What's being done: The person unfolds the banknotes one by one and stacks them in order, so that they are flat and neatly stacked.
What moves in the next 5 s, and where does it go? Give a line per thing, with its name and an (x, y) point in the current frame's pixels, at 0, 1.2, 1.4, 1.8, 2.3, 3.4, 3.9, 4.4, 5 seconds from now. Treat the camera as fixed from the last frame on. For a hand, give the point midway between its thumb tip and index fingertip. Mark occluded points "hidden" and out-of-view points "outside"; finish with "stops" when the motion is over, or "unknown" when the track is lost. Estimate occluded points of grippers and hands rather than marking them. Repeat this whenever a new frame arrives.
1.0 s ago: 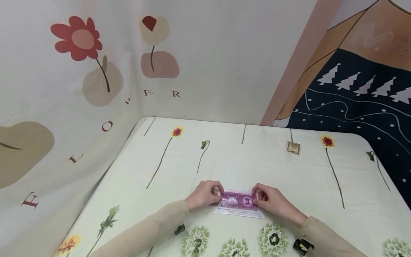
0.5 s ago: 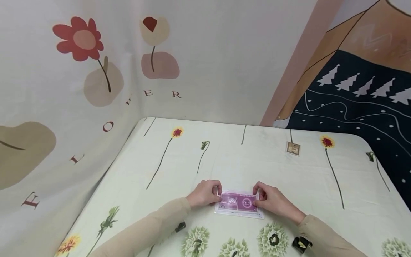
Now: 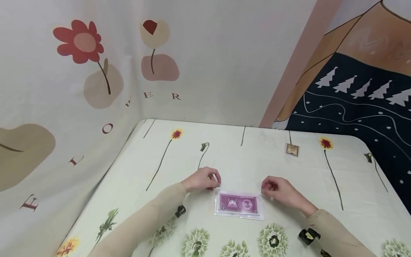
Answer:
small brown banknote: (292, 150) (292, 150) (292, 150) (290, 152) (287, 154) hidden (284, 164) (276, 155) (260, 158)
left hand: (214, 186) (232, 172) (234, 172) (243, 164) (263, 153) (281, 159) (276, 159) (267, 153) (250, 159)
right hand: (257, 191) (294, 151) (293, 152) (292, 153) (289, 155) (285, 160) (282, 159) (277, 155) (264, 156)

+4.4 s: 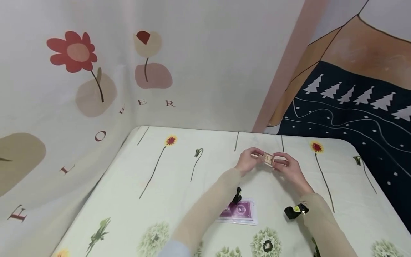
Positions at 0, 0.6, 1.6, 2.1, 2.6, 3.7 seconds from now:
small brown banknote: (268, 159) (253, 162) (236, 172) (234, 174) (234, 179) (233, 199)
left hand: (259, 157) (243, 163) (230, 172) (224, 170) (221, 177) (212, 197)
right hand: (269, 159) (257, 160) (232, 172) (237, 172) (240, 178) (242, 198)

